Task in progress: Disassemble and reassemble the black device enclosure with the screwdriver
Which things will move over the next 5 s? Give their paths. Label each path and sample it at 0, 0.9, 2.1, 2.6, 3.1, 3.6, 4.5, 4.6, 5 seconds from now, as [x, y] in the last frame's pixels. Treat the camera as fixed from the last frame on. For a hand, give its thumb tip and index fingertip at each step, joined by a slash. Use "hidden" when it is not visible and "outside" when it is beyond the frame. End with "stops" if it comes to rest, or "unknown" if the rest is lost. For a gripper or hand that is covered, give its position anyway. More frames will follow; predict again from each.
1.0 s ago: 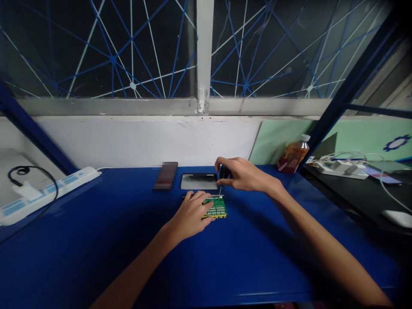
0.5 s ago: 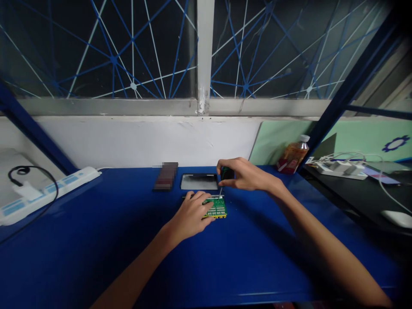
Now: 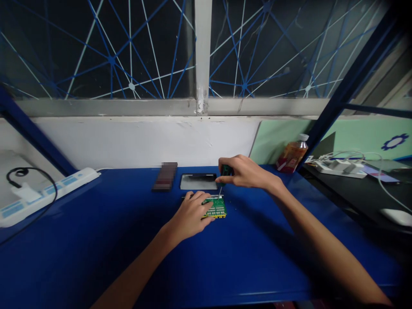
left hand: [215, 217]/[215, 205] [215, 217]/[215, 206] [216, 216]/[216, 206] [217, 217]/[216, 206] [216, 216]/[216, 206] [220, 212]/[220, 208] [213, 202]/[215, 208] stops
right hand: [218, 180]/[223, 174] [224, 184]/[221, 174] [229, 178]/[231, 174] [228, 186]/[229, 183] [228, 186]/[229, 183] [226, 176]/[229, 169] [224, 173]/[228, 165] stops

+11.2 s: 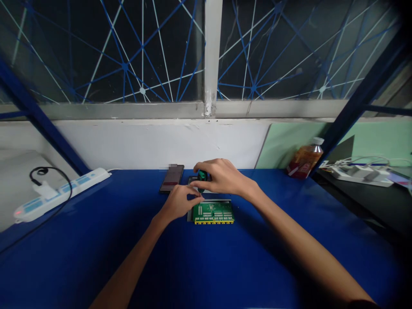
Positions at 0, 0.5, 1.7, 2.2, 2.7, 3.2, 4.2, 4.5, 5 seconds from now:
green and black screwdriver: [202, 179] [201, 180] [200, 180] [199, 181] [202, 179] [238, 181] [256, 199] [254, 190] [254, 190]
left hand: [204, 198]/[203, 199] [201, 198]/[205, 198] [202, 199]/[205, 200] [200, 199]/[205, 201] [202, 199]/[205, 201] [199, 202]/[203, 196] [201, 225]/[201, 207] [201, 218]/[201, 206] [199, 210]/[201, 205]
right hand: [195, 183]/[197, 175] [204, 182]/[194, 175] [202, 186]/[195, 177] [202, 186]/[198, 179] [195, 183]/[202, 180] [232, 161]/[230, 157] [242, 189]/[249, 183] [244, 187]/[253, 181] [251, 192]/[260, 187]

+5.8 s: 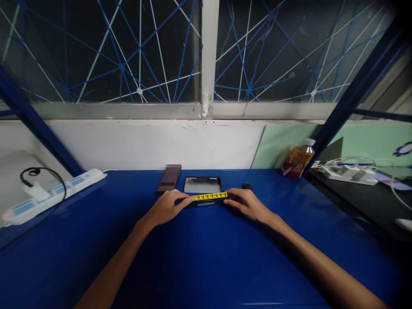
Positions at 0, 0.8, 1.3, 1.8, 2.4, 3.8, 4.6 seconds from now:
black device base with green circuit board and yellow ports: [209, 199] [204, 192] [203, 188] [203, 189] [203, 192] stops
left hand: [192, 199]/[194, 200] [185, 192]/[182, 199] [190, 194]/[190, 185] [192, 198]/[190, 188] [192, 200]/[189, 196] [193, 201]/[187, 199] [190, 203]/[186, 192]
right hand: [226, 201]/[225, 200] [223, 192]/[227, 198] [216, 197]/[219, 185] [216, 198]/[219, 185] [216, 200]/[217, 193] [217, 201]/[221, 197] [218, 203]/[221, 197]

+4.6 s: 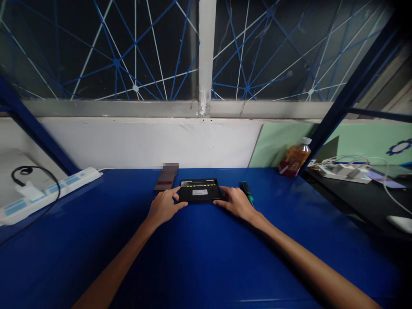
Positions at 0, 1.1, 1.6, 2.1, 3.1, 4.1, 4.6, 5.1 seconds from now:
black device base with green circuit board and yellow ports: [200, 193] [200, 197] [200, 204] [202, 211] [203, 215] stops
black enclosure cover with gray interior: [199, 182] [199, 184] [199, 190] [201, 197] [202, 202] stops
left hand: [187, 202]/[183, 191] [184, 209]/[186, 190] [183, 221]/[184, 198] [184, 229]/[187, 202] [183, 234]/[187, 205] [186, 234]/[188, 206] stops
right hand: [215, 202]/[218, 195] [218, 208]/[215, 187] [221, 218]/[217, 195] [224, 227]/[220, 200] stops

